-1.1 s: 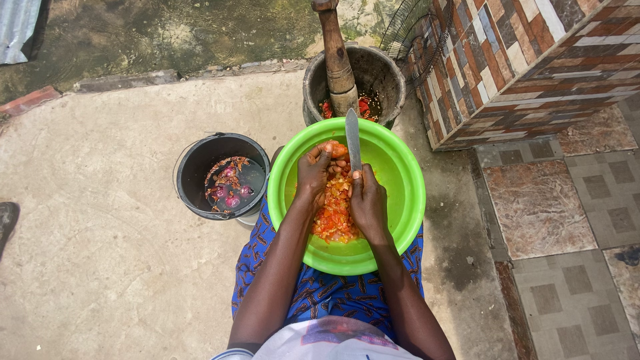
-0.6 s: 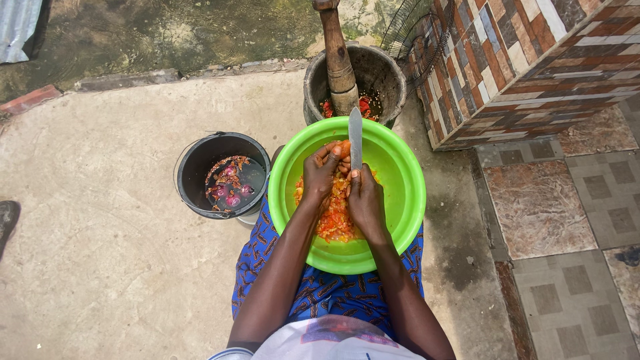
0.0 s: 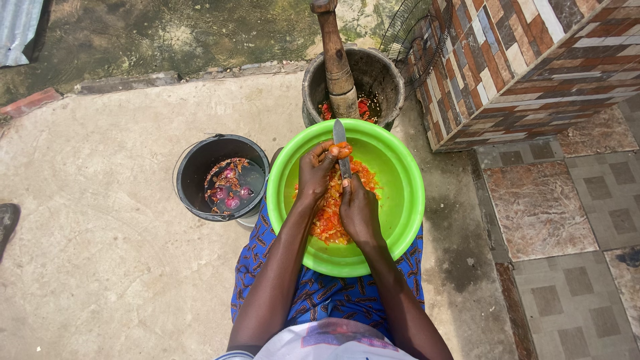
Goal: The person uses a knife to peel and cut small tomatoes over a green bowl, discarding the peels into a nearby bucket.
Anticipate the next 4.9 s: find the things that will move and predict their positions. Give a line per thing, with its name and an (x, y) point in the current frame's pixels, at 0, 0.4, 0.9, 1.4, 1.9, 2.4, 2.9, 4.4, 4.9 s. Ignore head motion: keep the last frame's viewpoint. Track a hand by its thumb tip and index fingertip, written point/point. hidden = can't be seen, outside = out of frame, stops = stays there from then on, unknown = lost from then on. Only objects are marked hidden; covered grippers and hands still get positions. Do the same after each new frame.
steel kitchen knife: (343, 158) (343, 159) (331, 167) (338, 165) (330, 172) (339, 167) (329, 173) (337, 168) (335, 167)
small red tomato piece: (341, 151) (343, 156) (326, 171) (335, 169) (327, 174) (338, 178) (326, 176) (333, 165) (333, 170)
left hand: (337, 147)/(341, 142) (342, 153)/(344, 152) (318, 154)/(327, 163) (330, 160)/(334, 169) (319, 155)/(324, 166) (334, 170)/(344, 175) (314, 160)/(320, 169) (329, 151)/(338, 157) (325, 156)/(329, 170)

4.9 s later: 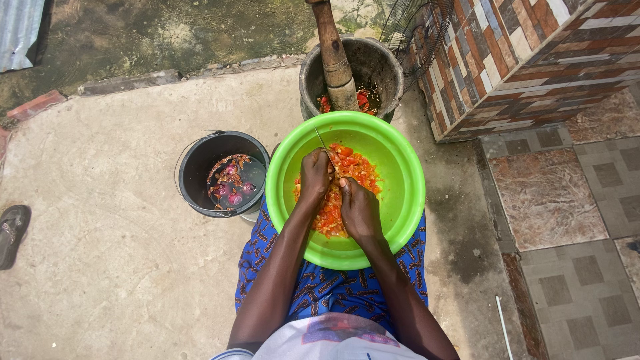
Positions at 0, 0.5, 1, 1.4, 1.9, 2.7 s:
small red tomato piece: (331, 166) (331, 153) (330, 157) (332, 164) (339, 166) (323, 150)
left hand: (323, 152)/(327, 166) (330, 151)/(334, 147) (331, 159)/(334, 151) (333, 159)/(339, 159) (339, 159)/(342, 168) (316, 139)/(325, 159)

